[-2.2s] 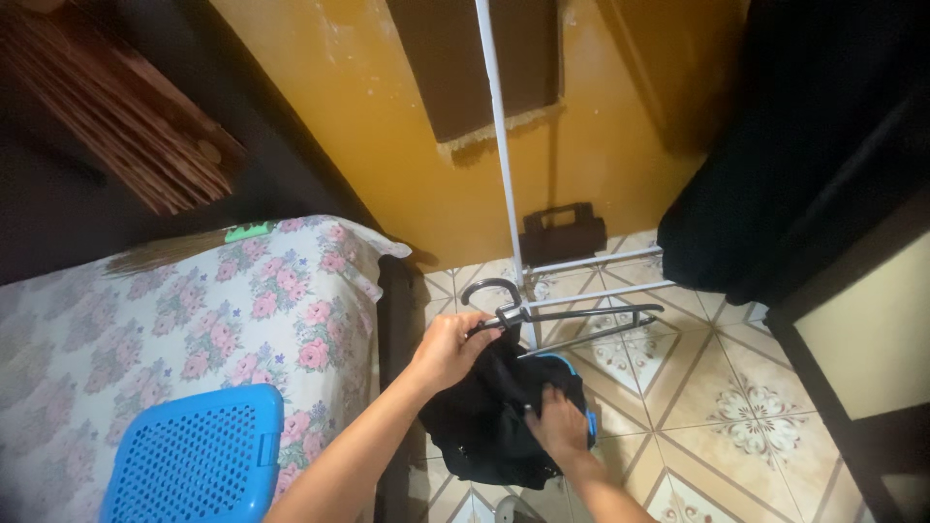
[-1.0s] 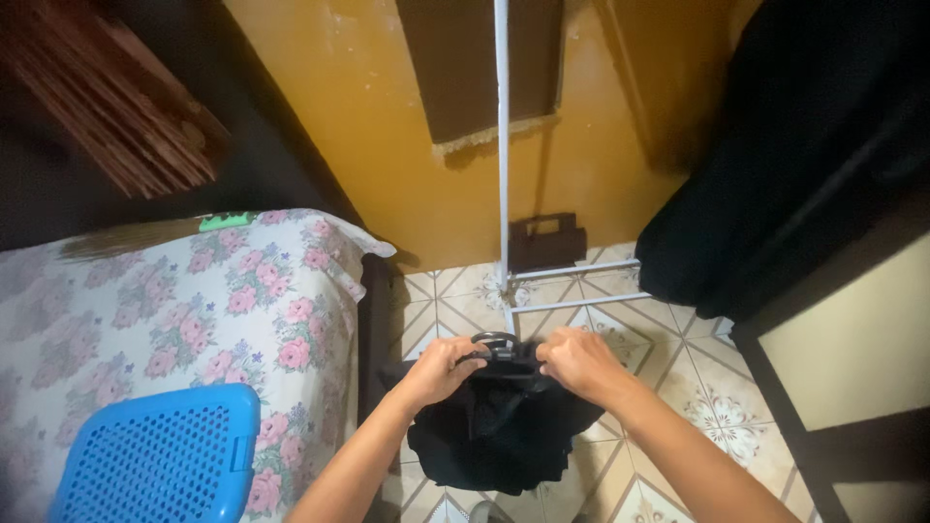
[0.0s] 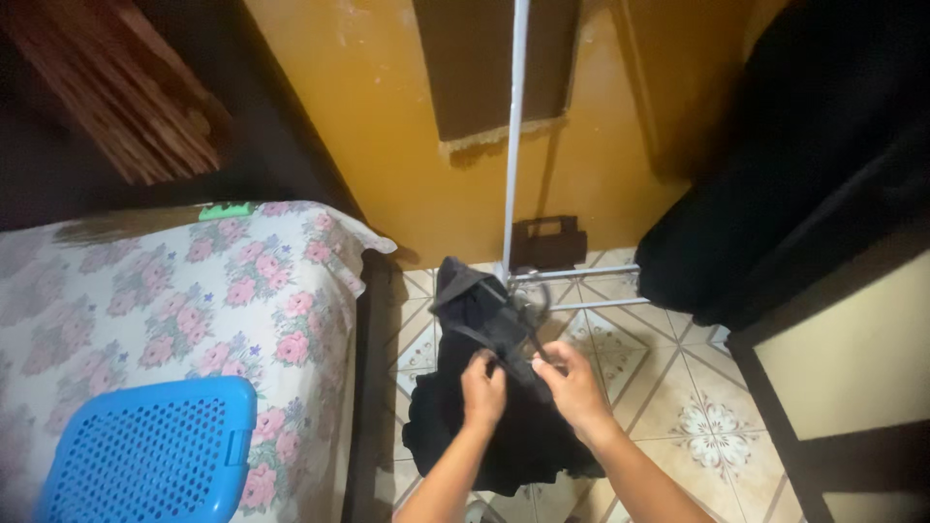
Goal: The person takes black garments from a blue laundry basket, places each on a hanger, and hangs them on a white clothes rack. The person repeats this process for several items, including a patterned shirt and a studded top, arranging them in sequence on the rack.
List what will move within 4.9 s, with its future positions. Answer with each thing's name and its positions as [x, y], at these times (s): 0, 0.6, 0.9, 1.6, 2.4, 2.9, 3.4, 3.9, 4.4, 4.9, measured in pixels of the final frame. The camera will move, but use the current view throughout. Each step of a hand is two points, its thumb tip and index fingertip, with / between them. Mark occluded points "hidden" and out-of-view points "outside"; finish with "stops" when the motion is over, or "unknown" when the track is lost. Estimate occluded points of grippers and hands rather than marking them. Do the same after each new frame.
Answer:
black plastic hanger: [520, 323] [565, 369] [531, 393] [535, 392] [547, 389] [547, 388] [554, 387] [551, 394] [545, 385] [557, 394]
black long-sleeved studded top: [494, 385] [497, 391] [482, 410] [483, 412] [488, 418] [487, 418] [487, 418] [483, 418] [486, 409] [493, 409]
left hand: [497, 365]/[491, 353] [455, 350]/[453, 347] [445, 353]/[449, 347] [457, 372]/[458, 366] [461, 369]/[462, 366] [460, 370]/[463, 368] [466, 378]/[471, 371] [473, 375]/[473, 374] [479, 383]/[481, 373] [482, 394]/[484, 388]
right hand: [541, 361]/[540, 355] [553, 381]/[549, 386] [539, 393]/[539, 396] [466, 377]/[467, 370] [472, 383]/[474, 368] [471, 382]/[476, 372] [485, 377]/[480, 374] [478, 384]/[478, 377] [491, 380]/[491, 382] [512, 383]/[511, 383]

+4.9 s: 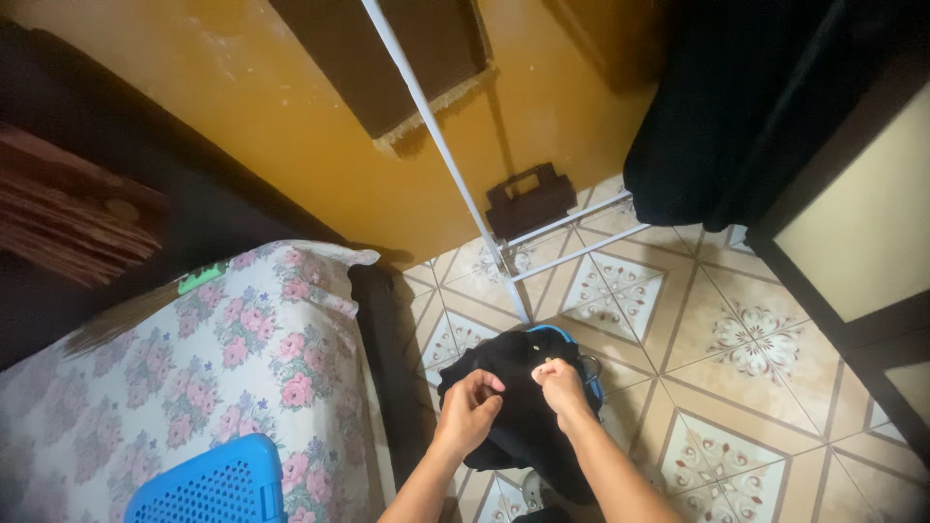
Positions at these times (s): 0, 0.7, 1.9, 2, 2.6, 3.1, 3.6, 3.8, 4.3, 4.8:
black plastic hanger: [578, 370] hidden hidden hidden hidden hidden [548, 323] [560, 309] [576, 325] [601, 342]
black long-sleeved studded top: [520, 407] [511, 407] [518, 413] [521, 412] [524, 381] [513, 383] [512, 374] [519, 376] [536, 402] [548, 387]
left hand: [496, 398]/[498, 391] [471, 385]/[469, 327] [501, 411]/[509, 401] [496, 406]/[501, 395] [500, 380]/[494, 376] [498, 365]/[500, 367] [481, 343]/[485, 346] [470, 342]/[471, 342] [468, 341]/[464, 331] [482, 316]/[483, 307]
right hand: [536, 373]/[536, 374] [488, 407]/[492, 401] [542, 438]/[545, 419] [545, 424]/[555, 414] [544, 390]/[553, 384] [548, 399]/[529, 384] [552, 353]/[564, 310] [570, 328]/[585, 278] [584, 310]/[571, 308] [618, 327]/[596, 304]

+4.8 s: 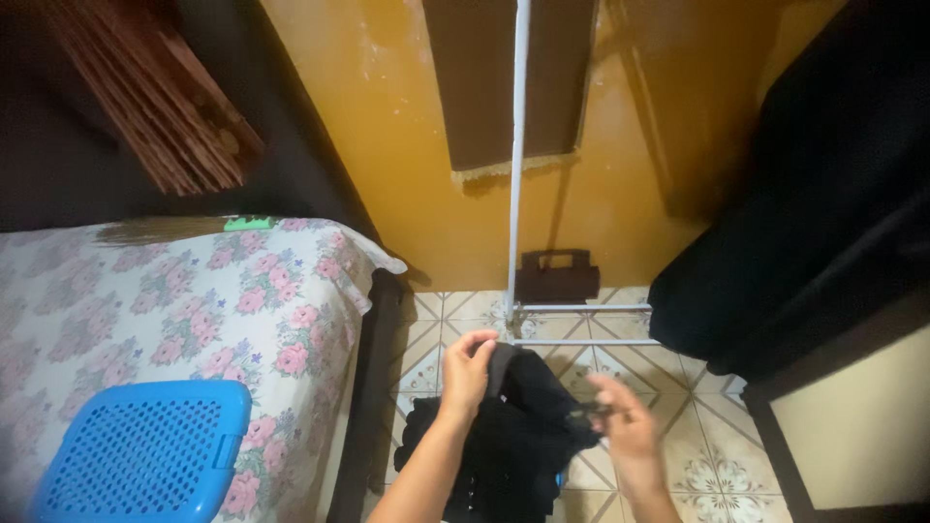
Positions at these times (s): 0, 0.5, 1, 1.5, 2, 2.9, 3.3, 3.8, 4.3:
black plastic hanger: [581, 411] [564, 394] [541, 399] [518, 404] [522, 416] [523, 370] [555, 354] [486, 357] [492, 376]
black long-sleeved studded top: [520, 429] [511, 435] [514, 447] [499, 449] [492, 441] [486, 427] [487, 423] [466, 406] [478, 450]
left hand: [490, 343]/[494, 336] [483, 351]/[485, 346] [518, 368]/[519, 355] [472, 364]/[483, 361] [450, 361]/[452, 351] [458, 329]/[456, 331] [474, 324]/[470, 324] [502, 374]/[490, 368] [469, 420]/[468, 411]
right hand: [601, 405]/[591, 378] [572, 391]/[569, 380] [551, 388]/[549, 384] [551, 409]/[552, 407] [568, 445]/[567, 431] [617, 466]/[615, 449] [651, 465]/[648, 448] [507, 449]/[513, 433] [511, 385]/[504, 345]

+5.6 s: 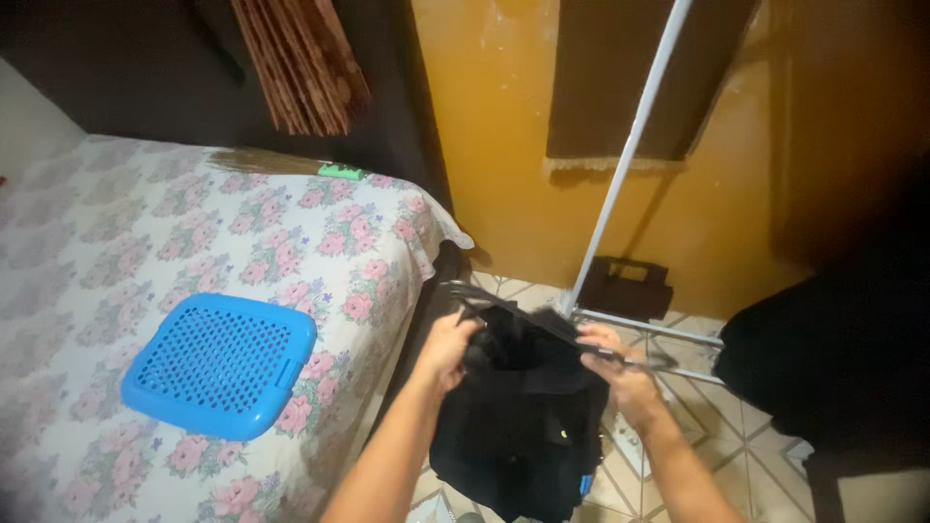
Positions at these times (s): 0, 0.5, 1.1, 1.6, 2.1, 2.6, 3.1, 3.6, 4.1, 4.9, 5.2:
black plastic hanger: [516, 315] [506, 351] [507, 371] [500, 380] [495, 385] [501, 385] [513, 406] [521, 348] [542, 313] [535, 162] [558, 154]
black long-sleeved studded top: [520, 414] [506, 417] [504, 421] [507, 423] [501, 427] [506, 427] [514, 435] [518, 416] [533, 389] [550, 317] [572, 314]
left hand: [481, 322]/[489, 324] [456, 308]/[465, 302] [472, 351]/[480, 335] [444, 348]/[448, 328] [426, 358]/[429, 355] [446, 355]/[449, 352] [476, 376]/[473, 373] [476, 366]/[476, 346] [464, 334]/[465, 307] [473, 192]/[470, 172] [484, 180]/[484, 158]
right hand: [582, 359]/[577, 343] [544, 389]/[544, 371] [536, 407]/[536, 394] [538, 416]/[538, 407] [546, 418]/[546, 407] [551, 424]/[548, 414] [533, 418]/[529, 403] [535, 350]/[537, 331] [554, 310]/[554, 287] [716, 267]/[713, 255] [757, 245]/[756, 239]

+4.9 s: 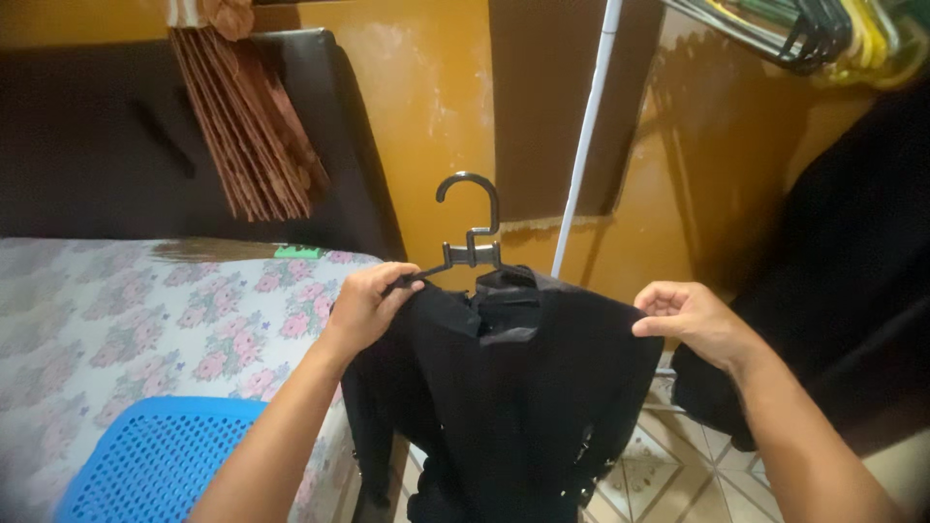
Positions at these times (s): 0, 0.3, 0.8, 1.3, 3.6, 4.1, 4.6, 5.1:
black plastic hanger: [471, 256] [487, 249] [527, 214] [589, 164] hidden outside outside outside
black long-sleeved studded top: [501, 392] [519, 387] [532, 375] [561, 348] outside outside outside outside
left hand: [418, 286]/[415, 270] [426, 276]/[425, 258] [454, 243]/[462, 222] [460, 198]/[467, 174] outside outside outside outside
right hand: [637, 328]/[633, 318] [661, 307]/[660, 301] [635, 273]/[627, 273] [660, 205]/[673, 196] outside outside outside outside

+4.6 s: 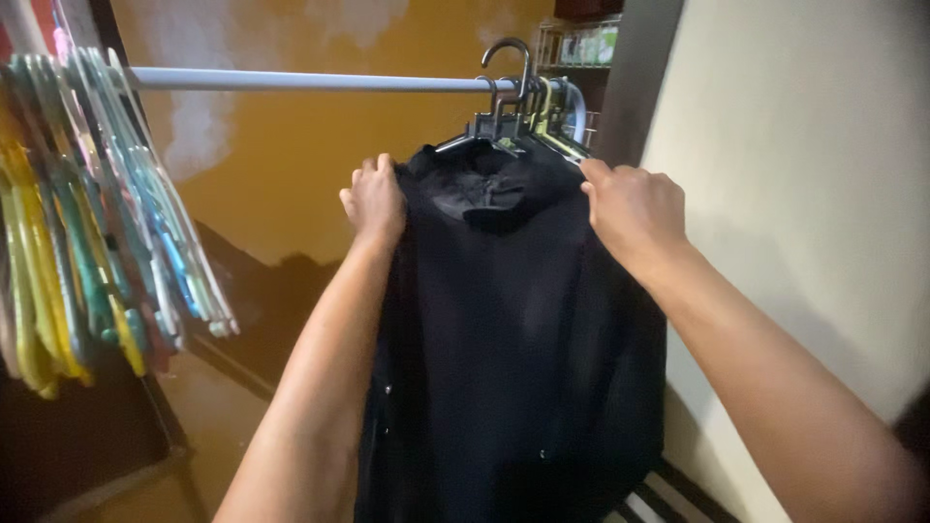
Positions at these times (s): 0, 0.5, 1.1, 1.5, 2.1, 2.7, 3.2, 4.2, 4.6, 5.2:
black long-sleeved studded top: [516, 341] [501, 312] [484, 301] [491, 294] [492, 303] [494, 312] outside stops
left hand: [386, 181]/[386, 166] [394, 172]/[395, 164] [415, 175]/[432, 165] [432, 170]/[444, 161] [432, 178]/[436, 171] [428, 213]/[419, 185] [374, 405]/[365, 374] outside outside outside
right hand: [584, 185]/[588, 170] [563, 169]/[563, 168] [541, 181]/[551, 173] [548, 178]/[559, 170] [547, 182]/[557, 176] [556, 202]/[567, 173] [522, 254]/[533, 204] outside outside [44, 446]/[26, 411]

